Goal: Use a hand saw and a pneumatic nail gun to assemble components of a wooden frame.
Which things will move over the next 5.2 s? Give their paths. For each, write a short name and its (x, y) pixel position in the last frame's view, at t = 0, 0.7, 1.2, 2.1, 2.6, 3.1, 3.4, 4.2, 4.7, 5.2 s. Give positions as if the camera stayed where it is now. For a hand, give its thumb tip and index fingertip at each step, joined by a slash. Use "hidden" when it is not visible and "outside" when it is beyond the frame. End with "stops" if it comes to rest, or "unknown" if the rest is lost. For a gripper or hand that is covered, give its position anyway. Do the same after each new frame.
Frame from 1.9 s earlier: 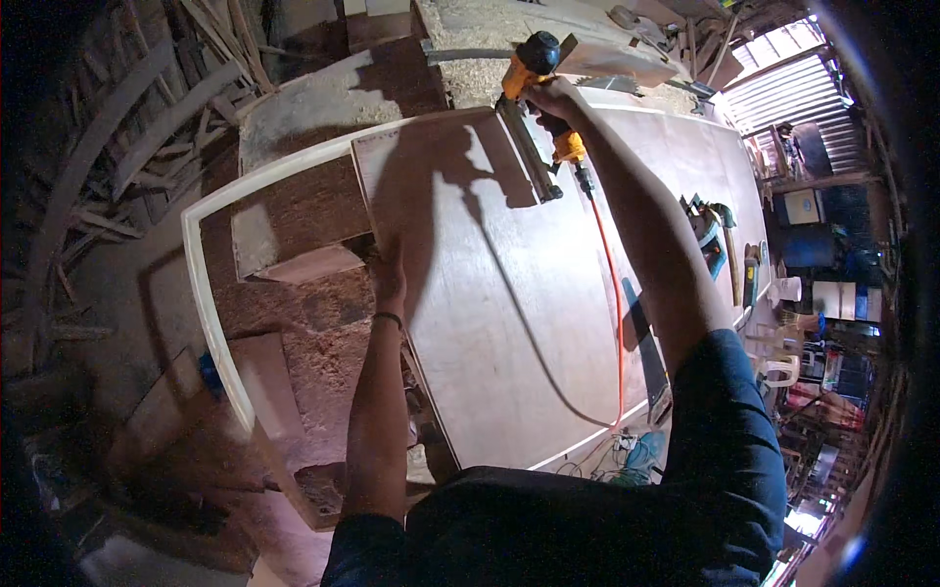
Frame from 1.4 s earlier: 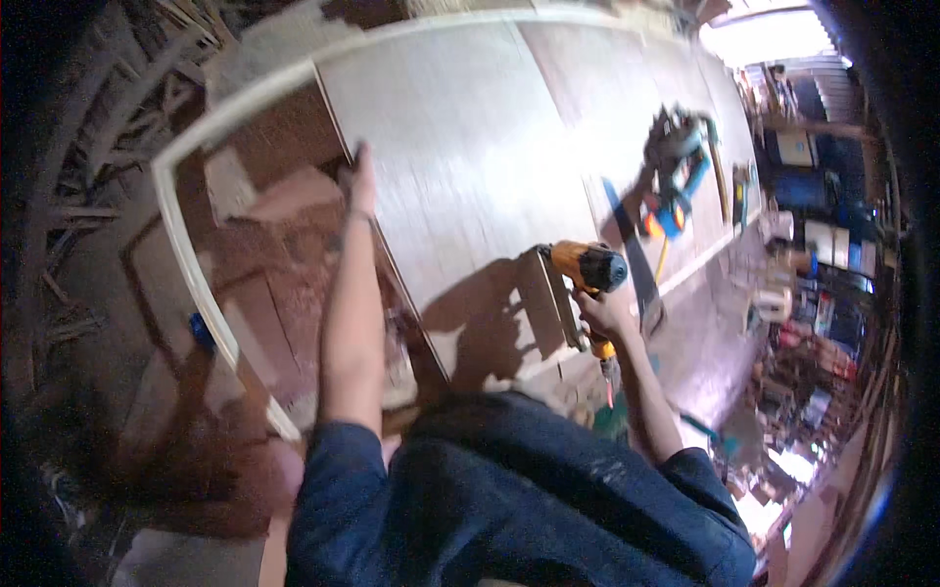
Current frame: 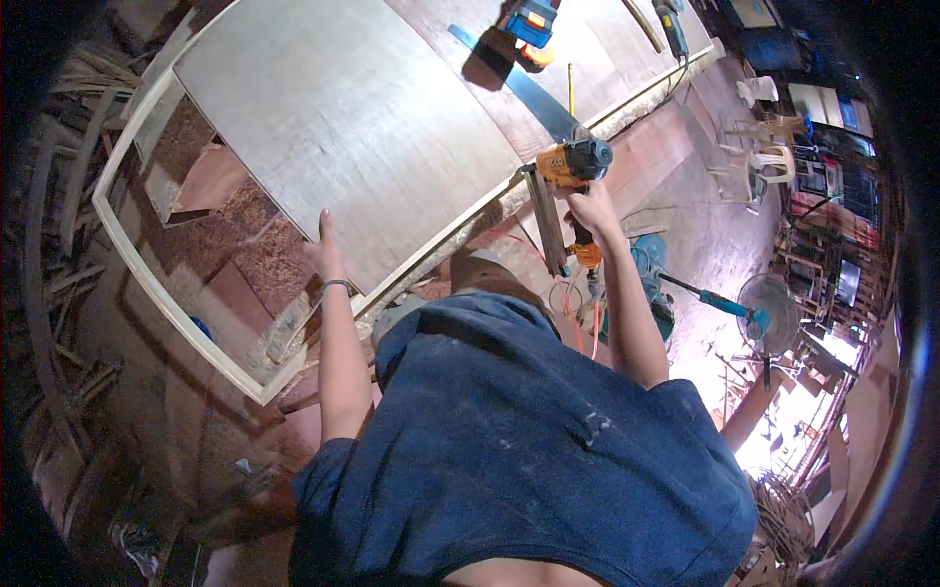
orange and black pneumatic nail gun: (570, 179) (564, 184) (573, 188) (574, 182) (566, 176) (543, 190) (536, 188) (478, 236) (450, 259) (434, 262)
left hand: (327, 209)/(319, 229) (307, 245)/(328, 233) (327, 255)/(340, 243) (330, 252)/(338, 249) (338, 262)/(324, 254) (343, 270)/(338, 246) (341, 258)/(339, 252) (333, 251)/(341, 248) (339, 247)/(339, 243) (337, 245)/(347, 238)
right hand: (564, 190)/(558, 182) (555, 197)/(556, 189) (562, 201)/(564, 199) (560, 193)/(564, 187) (566, 190)/(559, 188) (535, 207)/(535, 204) (536, 204)/(533, 200) (485, 254)/(490, 247) (457, 281)/(454, 268) (445, 275)/(441, 264)

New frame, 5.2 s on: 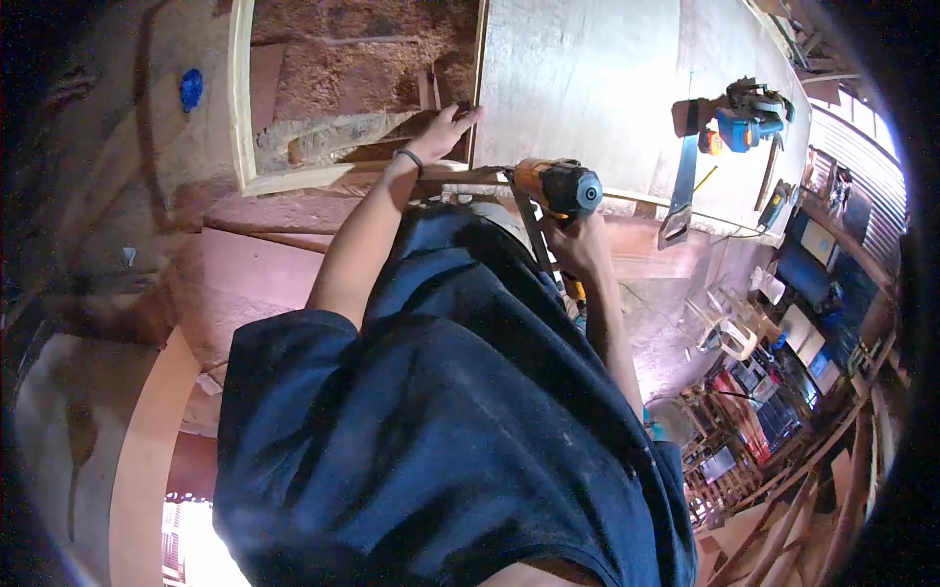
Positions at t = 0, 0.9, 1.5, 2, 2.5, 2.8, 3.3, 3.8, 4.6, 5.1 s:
orange and black pneumatic nail gun: (554, 198) (543, 193) (539, 124) (564, 78) (547, 37) (552, 35) (565, 2) outside outside outside
left hand: (477, 108)/(474, 110) (473, 103)/(473, 98) (441, 95)/(439, 116) (439, 114)/(438, 95) (489, 105)/(489, 84) (493, 109)/(496, 87) (436, 91)/(423, 83) (435, 90)/(420, 93) (431, 98)/(416, 96) (434, 106)/(421, 111)
right hand: (555, 216)/(556, 205) (541, 213)/(546, 201) (540, 138)/(542, 132) (562, 94)/(567, 94) (541, 55)/(546, 58) (540, 54)/(547, 60) (557, 12)/(567, 24) outside outside outside

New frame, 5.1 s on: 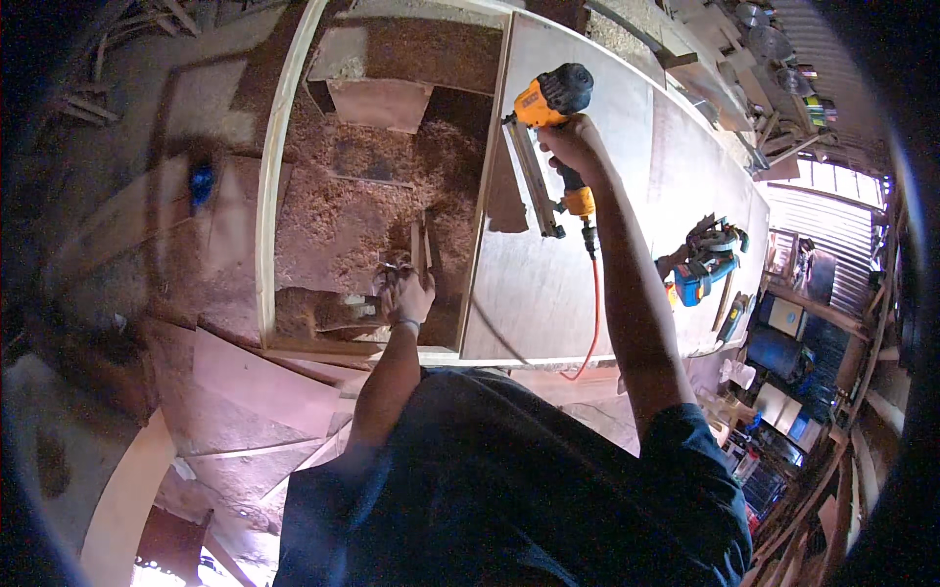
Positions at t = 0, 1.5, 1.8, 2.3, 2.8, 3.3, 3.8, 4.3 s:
orange and black pneumatic nail gun: (549, 113) (558, 34) (561, 36) (546, 320) (636, 374) (652, 361) (647, 345) (642, 344)
left hand: (427, 277)/(415, 278) (425, 282)/(413, 277) (425, 280)/(413, 278) (412, 274)/(399, 274) (540, 278)/(545, 253) (596, 317)/(602, 268) (597, 314)/(604, 267) unknown
right hand: (542, 127)/(541, 127) (542, 38)/(545, 36) (546, 42)/(549, 47) (548, 341)/(555, 331) (629, 386)/(630, 377) (648, 371)/(646, 363) (644, 356)/(641, 344) (636, 355)/(633, 344)

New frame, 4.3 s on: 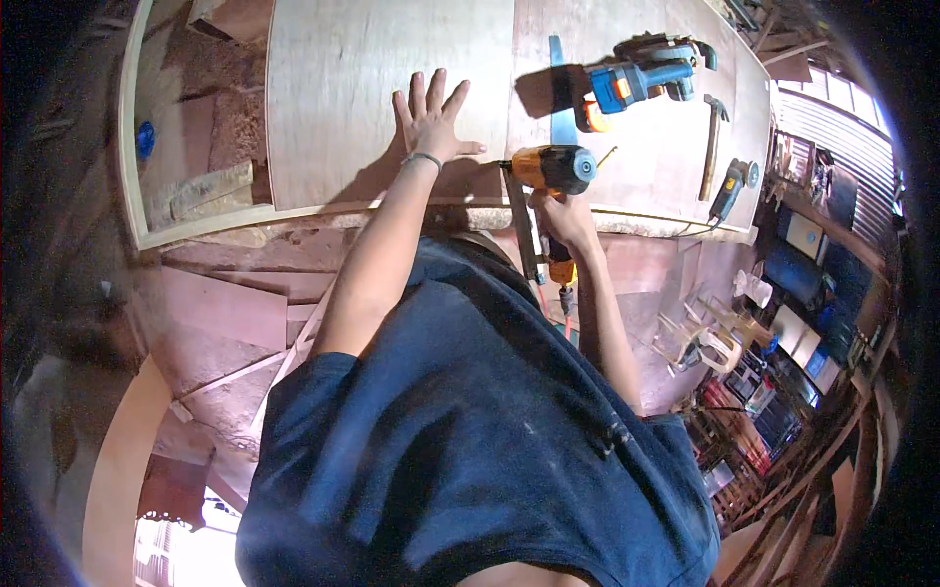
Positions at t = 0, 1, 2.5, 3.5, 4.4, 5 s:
orange and black pneumatic nail gun: (549, 179) (559, 98) (566, 29) outside outside outside
right hand: (538, 195)/(537, 182) (546, 111)/(545, 101) (555, 37)/(555, 41) outside/(563, 4) outside outside

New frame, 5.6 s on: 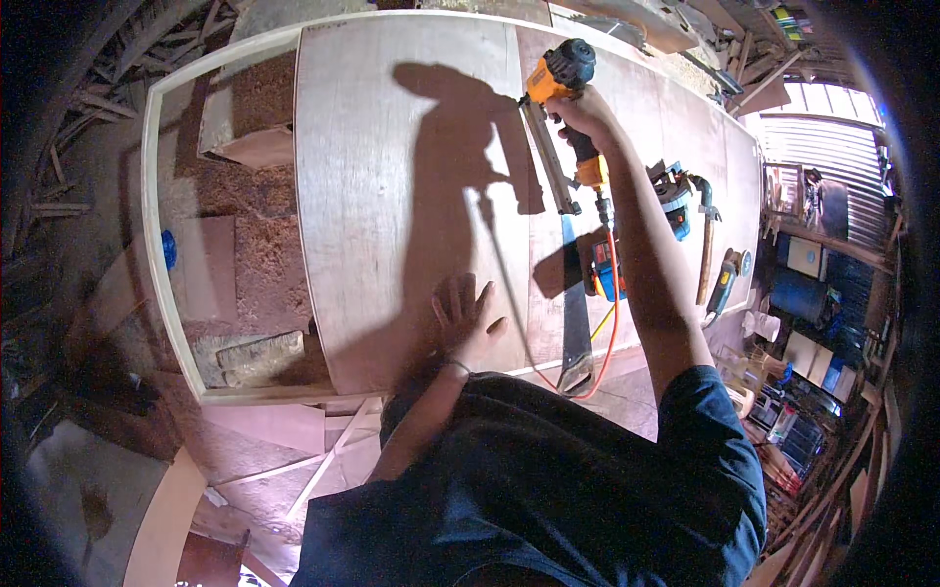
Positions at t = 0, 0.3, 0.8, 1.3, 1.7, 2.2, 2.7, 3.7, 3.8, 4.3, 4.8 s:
orange and black pneumatic nail gun: (558, 88) (556, 81) (564, 38) (557, 36) (569, 48) (571, 55) (521, 282) (526, 423) (530, 426) (572, 427) (672, 343)
right hand: (548, 103)/(550, 102) (549, 96)/(553, 98) (546, 45)/(551, 45) (541, 39)/(545, 42) (555, 56)/(556, 58) (550, 61)/(550, 66) (522, 309)/(548, 276) (522, 446)/(531, 429) (523, 450)/(533, 432) (563, 444)/(569, 430) (661, 353)/(676, 341)

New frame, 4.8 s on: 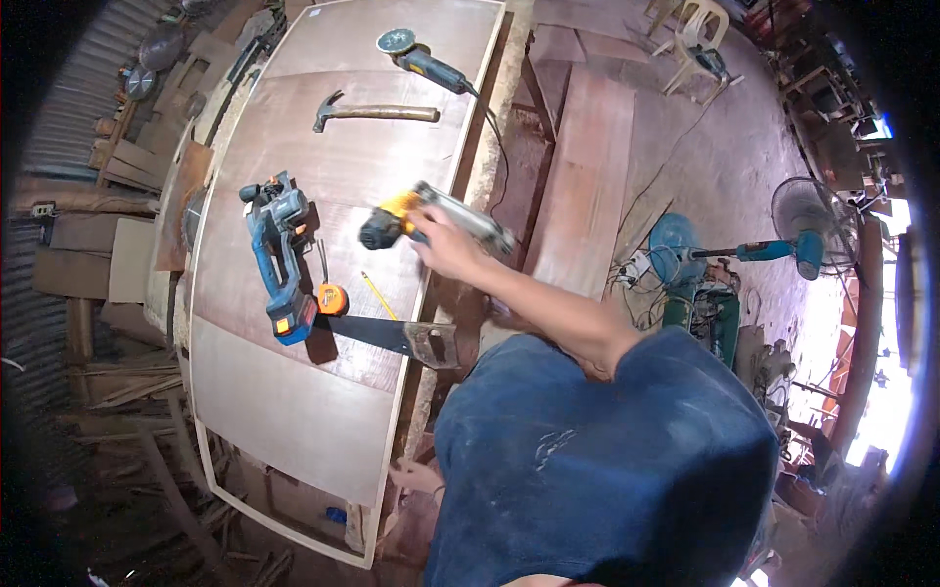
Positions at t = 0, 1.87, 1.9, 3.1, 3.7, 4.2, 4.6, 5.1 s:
orange and black pneumatic nail gun: (411, 222) (382, 216) stops
long narrow plywood sheet: (585, 179) (585, 179) (585, 179) (550, 292) (572, 246) (597, 300) (579, 349) (568, 335)
left hand: (397, 463)/(387, 469) (369, 447)/(345, 444) (369, 446)/(347, 441) (359, 443)/(327, 443) (386, 433)/(341, 432) (447, 433)/(426, 409) (571, 403)/(554, 399) (585, 390)/(572, 394)
right hand: (418, 244)/(411, 214) (574, 415)/(577, 409) (574, 416)/(578, 410) (575, 339)/(577, 340) (579, 335)/(583, 341) (589, 457)/(593, 460) (533, 538)/(534, 540) (539, 543)/(541, 545)

